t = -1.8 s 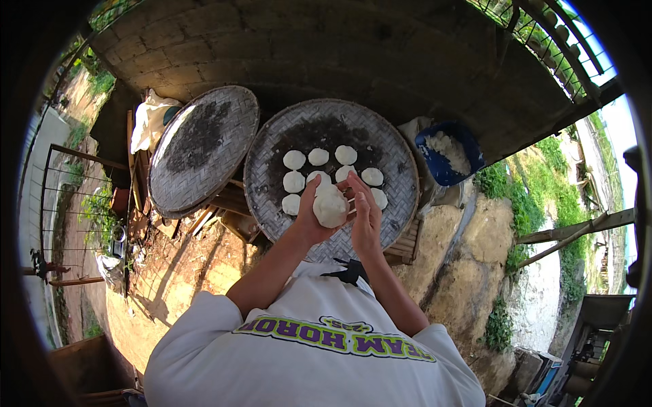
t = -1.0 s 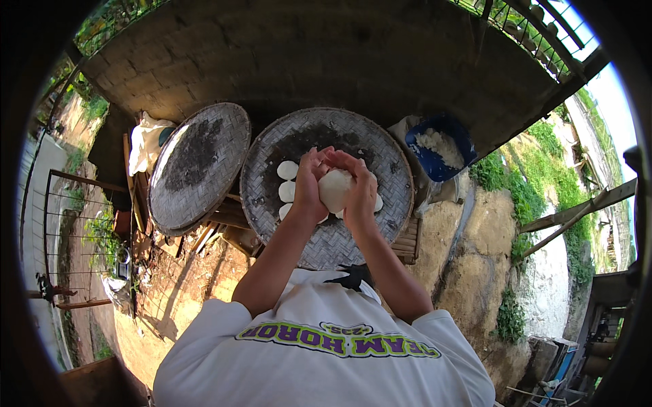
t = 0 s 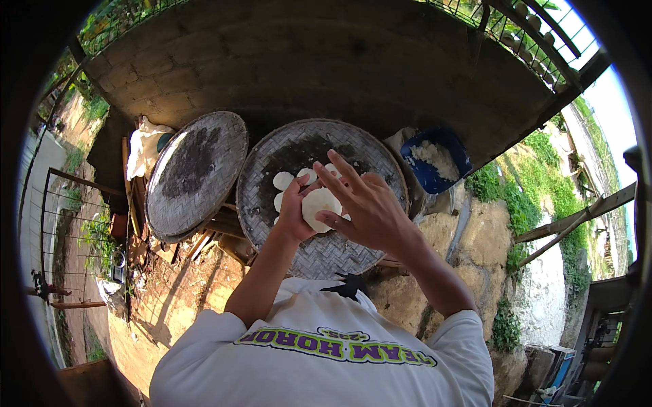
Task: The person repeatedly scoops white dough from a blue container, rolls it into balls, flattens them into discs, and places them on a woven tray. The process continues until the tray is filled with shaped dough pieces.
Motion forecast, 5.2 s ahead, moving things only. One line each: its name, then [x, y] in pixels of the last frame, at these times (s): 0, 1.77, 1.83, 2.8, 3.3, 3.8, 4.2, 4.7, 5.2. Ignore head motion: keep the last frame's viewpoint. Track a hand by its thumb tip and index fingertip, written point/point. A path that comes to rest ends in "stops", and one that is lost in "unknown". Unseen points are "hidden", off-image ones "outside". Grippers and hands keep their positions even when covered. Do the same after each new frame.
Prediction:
white dough ball: [321, 210] [338, 202] [336, 204] [327, 201] [323, 196] [319, 208] [316, 212] [364, 186] [358, 175]
left hand: [307, 174]/[336, 173] [312, 164]/[325, 172] [309, 170]/[320, 176] [308, 170]/[343, 168] [297, 165]/[333, 163] [301, 180]/[327, 182] [305, 185]/[331, 182] [297, 220]/[301, 224] [273, 268]/[278, 271]
right hand: [316, 215]/[321, 165] [356, 178]/[337, 176] [360, 183]/[340, 178] [340, 185]/[344, 162] [353, 182]/[339, 164] [318, 195]/[320, 179] [312, 208]/[317, 190] [364, 174]/[362, 177] [356, 178]/[359, 164]

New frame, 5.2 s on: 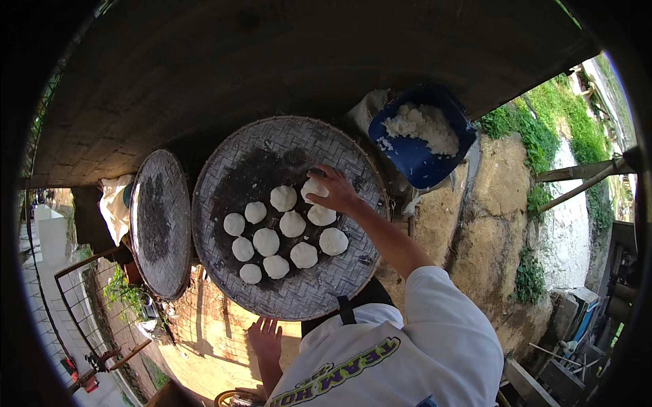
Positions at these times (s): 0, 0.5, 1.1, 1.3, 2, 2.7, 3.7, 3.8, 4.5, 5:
white dough ball: hidden hidden [411, 132] [417, 141] [406, 150] [410, 151] [399, 155] [398, 154] [410, 151] [413, 147]
left hand: [253, 323]/[262, 316] [276, 316]/[283, 313] stops
right hand: [313, 196]/[313, 174] [391, 124]/[402, 112] [409, 133]/[409, 123] [420, 121]/[421, 112] [394, 150]/[398, 140] [404, 142]/[413, 136] [395, 136]/[395, 131] [395, 146]/[396, 140] [401, 145]/[407, 143] [407, 144]/[415, 139]

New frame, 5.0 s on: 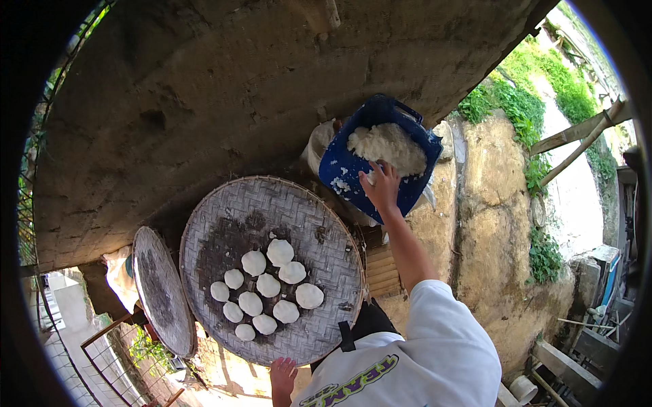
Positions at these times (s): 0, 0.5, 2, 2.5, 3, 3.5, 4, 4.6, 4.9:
white dough ball: [373, 178] [377, 177] [234, 373] [227, 387] [235, 377] [239, 365] [231, 372] [245, 383] [239, 391]
left hand: [275, 361]/[283, 357] [272, 332]/[280, 326] [199, 373]/[208, 351] [198, 363]/[213, 351] [209, 351]/[227, 345] [208, 345]/[227, 334] [193, 361]/[205, 340] [206, 358]/[231, 352] [207, 373]/[227, 373]
right hand: [366, 176]/[373, 168] [371, 170]/[376, 164] [249, 373]/[242, 350] [226, 401]/[211, 375] [214, 387]/[209, 369] [233, 374]/[224, 366] [233, 380]/[222, 361] [228, 389]/[217, 370] [244, 398]/[228, 368]

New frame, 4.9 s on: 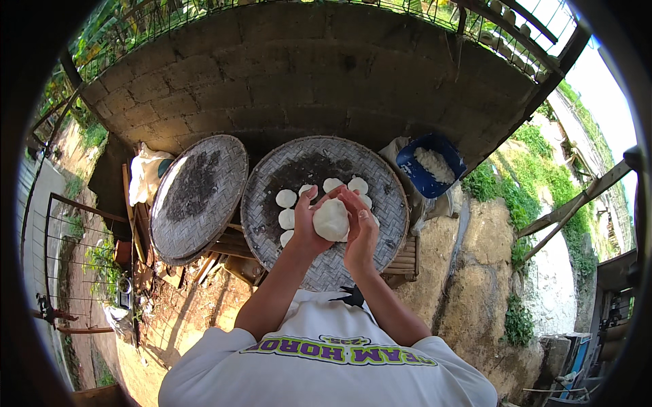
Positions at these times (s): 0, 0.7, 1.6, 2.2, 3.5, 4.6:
white dough ball: [331, 220] [338, 209] [329, 208] [311, 214] [285, 179] [285, 179]
left hand: [314, 188]/[342, 188] [308, 181]/[320, 179] [294, 184]/[313, 181] [263, 233]/[272, 235] [291, 272]/[294, 278] [309, 265]/[309, 273]
right hand: [366, 196]/[351, 182] [351, 190]/[337, 185] [336, 198]/[325, 192] [315, 195]/[311, 202] [425, 176]/[431, 170] [418, 172]/[419, 164]

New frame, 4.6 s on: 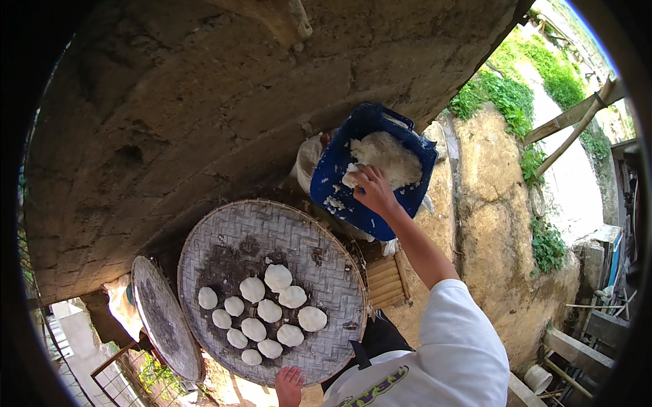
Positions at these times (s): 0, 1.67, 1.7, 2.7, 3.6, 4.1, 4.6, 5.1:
white dough ball: [354, 179] [357, 175] [358, 176] [363, 196] [300, 315] [247, 384] [255, 403] [251, 405]
left hand: [280, 371]/[287, 367] [283, 369]/[290, 366] [283, 369]/[290, 366] [288, 356]/[296, 353] [258, 322]/[277, 299] [217, 380]/[227, 361] [212, 385]/[230, 368] [217, 406]/[218, 381]
right hand: [358, 186]/[353, 174] [346, 184]/[347, 178] [348, 184]/[349, 179] [348, 195]/[353, 187] [323, 303]/[311, 290] [254, 389]/[247, 365] outside/[238, 396] outside/[240, 387]

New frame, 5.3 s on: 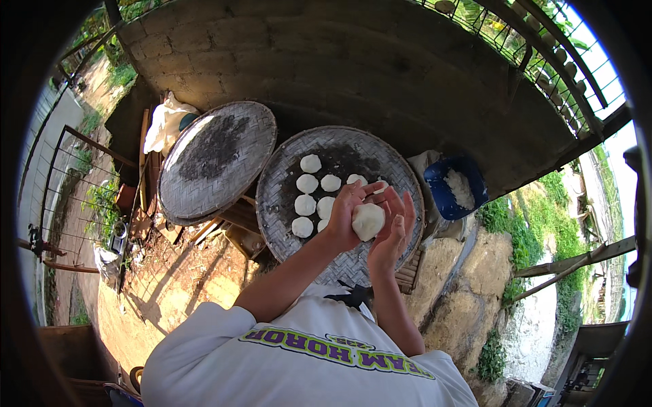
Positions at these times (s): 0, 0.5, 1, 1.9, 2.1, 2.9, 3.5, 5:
white dough ball: [368, 221] [373, 223] [379, 211] [379, 216] [384, 235] [362, 211] [360, 231] [362, 210]
left hand: [362, 183]/[381, 185] [356, 187]/[381, 194] [360, 179]/[381, 186] [353, 179]/[385, 186] [366, 186]/[400, 196] [349, 180]/[374, 180] [356, 193]/[385, 197] [354, 172]/[386, 176]
right hand: [404, 207]/[403, 187] [389, 215]/[383, 196] [392, 200]/[384, 187] [390, 190]/[383, 179] [375, 205]/[371, 187] [409, 227]/[402, 199] [420, 207]/[402, 182] [398, 203]/[387, 183]

